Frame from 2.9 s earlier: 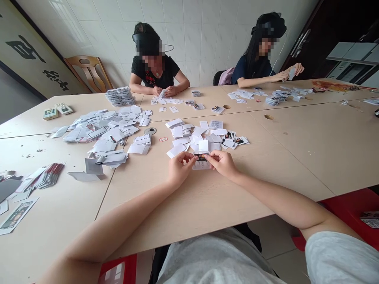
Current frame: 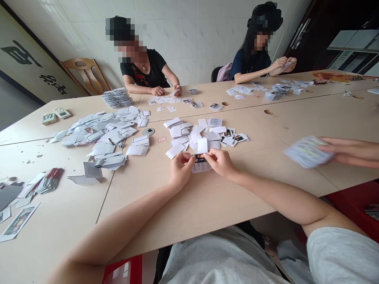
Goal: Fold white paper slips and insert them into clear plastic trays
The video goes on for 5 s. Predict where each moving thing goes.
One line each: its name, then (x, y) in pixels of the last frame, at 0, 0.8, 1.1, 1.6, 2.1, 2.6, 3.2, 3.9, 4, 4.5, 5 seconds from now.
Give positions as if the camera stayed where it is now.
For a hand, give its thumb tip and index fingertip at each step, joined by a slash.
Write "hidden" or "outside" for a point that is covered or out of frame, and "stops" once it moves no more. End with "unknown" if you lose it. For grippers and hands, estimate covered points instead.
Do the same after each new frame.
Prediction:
left hand: (195, 157)/(191, 160) (195, 157)/(191, 160) (194, 157)/(190, 159) (193, 155)/(186, 152) (199, 157)/(198, 160) (196, 154)/(199, 158) (198, 155)/(199, 157) (195, 154)/(198, 157) (196, 155)/(197, 157) (201, 160)/(202, 162) (202, 162)/(201, 166)
right hand: (205, 155)/(213, 162) (205, 155)/(213, 162) (205, 155)/(216, 164) (207, 154)/(216, 164) (203, 158)/(212, 160) (205, 153)/(204, 162) (204, 155)/(203, 157) (207, 158)/(201, 157) (206, 156)/(201, 158) (206, 153)/(205, 164) (203, 156)/(203, 166)

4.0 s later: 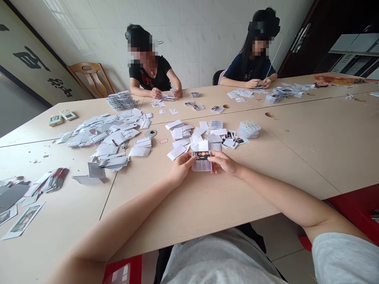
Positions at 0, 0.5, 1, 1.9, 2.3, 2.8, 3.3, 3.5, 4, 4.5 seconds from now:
clear plastic tray case: (202, 162) (202, 168) (203, 170) (203, 167) (202, 165) (203, 169) (201, 160) (205, 159) (216, 124) hidden
black printed sticker label: (202, 155) (201, 161) (202, 163) (202, 160) (202, 159) (202, 162) hidden hidden hidden hidden
left hand: (197, 156)/(199, 159) (202, 161)/(203, 164) (203, 163)/(202, 168) (202, 161)/(201, 163) (202, 160)/(200, 161) (202, 161)/(200, 164) (199, 160)/(198, 159) (206, 174)/(207, 172) (207, 178)/(208, 180) (206, 180)/(208, 181)
right hand: (207, 158)/(202, 159) (207, 154)/(205, 165) (204, 158)/(204, 168) (204, 165)/(201, 164) (206, 160)/(204, 164) (205, 160)/(205, 164) (208, 154)/(202, 152) (207, 158)/(203, 157) (216, 126)/(215, 118) unknown

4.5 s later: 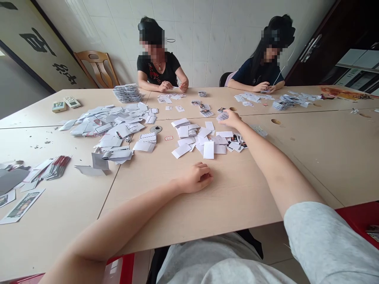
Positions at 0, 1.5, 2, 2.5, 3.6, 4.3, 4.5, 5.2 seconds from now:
clear plastic tray case: hidden (223, 170) (224, 170) (218, 179) (201, 190) stops
black printed sticker label: hidden (245, 145) (245, 152) hidden (215, 169) stops
white-bordered picture sticker card: hidden hidden hidden hidden (236, 154) (245, 152) stops
left hand: (211, 180)/(212, 181) (211, 180)/(216, 174) (216, 190)/(226, 175) (215, 186)/(216, 185) (212, 177)/(214, 177) (207, 169)/(204, 165) (206, 170)/(208, 164) (205, 167)/(208, 165)

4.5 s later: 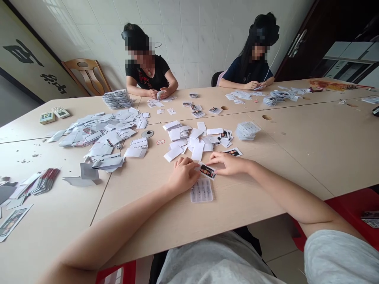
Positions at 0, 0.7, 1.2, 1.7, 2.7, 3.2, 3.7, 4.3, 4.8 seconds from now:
black printed sticker label: (207, 171) (204, 172) (197, 167) (197, 169) (198, 171) stops
white backing paper slip: hidden hidden (198, 163) (199, 156) (203, 153) (205, 152) stops
left hand: (198, 172)/(200, 167) (197, 169)/(200, 167) (193, 168)/(198, 168) (194, 169)/(197, 169) (196, 178)/(200, 177) stops
right hand: (215, 173)/(205, 167) (206, 168)/(203, 167) (201, 171)/(197, 168) (201, 166)/(198, 168) (209, 151)/(211, 155) (210, 149)/(213, 152) stops

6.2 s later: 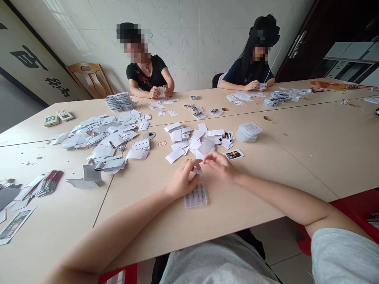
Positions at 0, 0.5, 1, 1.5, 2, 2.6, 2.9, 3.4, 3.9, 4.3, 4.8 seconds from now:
clear plastic tray case: (196, 196) (196, 196) (196, 196) (196, 196) (196, 196) (196, 196) (196, 196) (196, 192) (196, 166) (197, 170) (200, 170)
black printed sticker label: (198, 170) (194, 172) (196, 161) (198, 158) (197, 163) (198, 163) (197, 162) (209, 157) (203, 166) (201, 164) (200, 163)
left hand: (196, 174)/(202, 164) (197, 172)/(197, 158) (198, 168)/(193, 152) (193, 164)/(192, 166) (193, 167)/(193, 169) (193, 166)/(191, 170) (195, 166)/(191, 164) (195, 198)/(196, 181) (196, 173)/(195, 157) (204, 174)/(194, 168) (195, 164)/(193, 166)
right hand: (207, 162)/(206, 159) (201, 172)/(201, 173) (206, 162)/(203, 165) (204, 161)/(204, 161) (203, 160)/(203, 160) (204, 162)/(208, 166) (205, 161)/(207, 165) (210, 155)/(209, 157) (203, 163)/(204, 165) (203, 164)/(206, 168) (204, 162)/(208, 166)

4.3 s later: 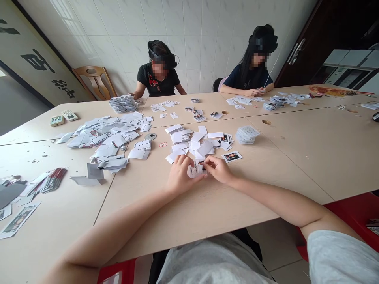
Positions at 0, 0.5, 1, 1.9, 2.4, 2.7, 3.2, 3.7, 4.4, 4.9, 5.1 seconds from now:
left hand: (203, 174)/(194, 168) (195, 165)/(193, 166) stops
right hand: (202, 164)/(205, 168) (204, 162)/(208, 167) (205, 163)/(209, 167) (205, 164)/(211, 169) stops

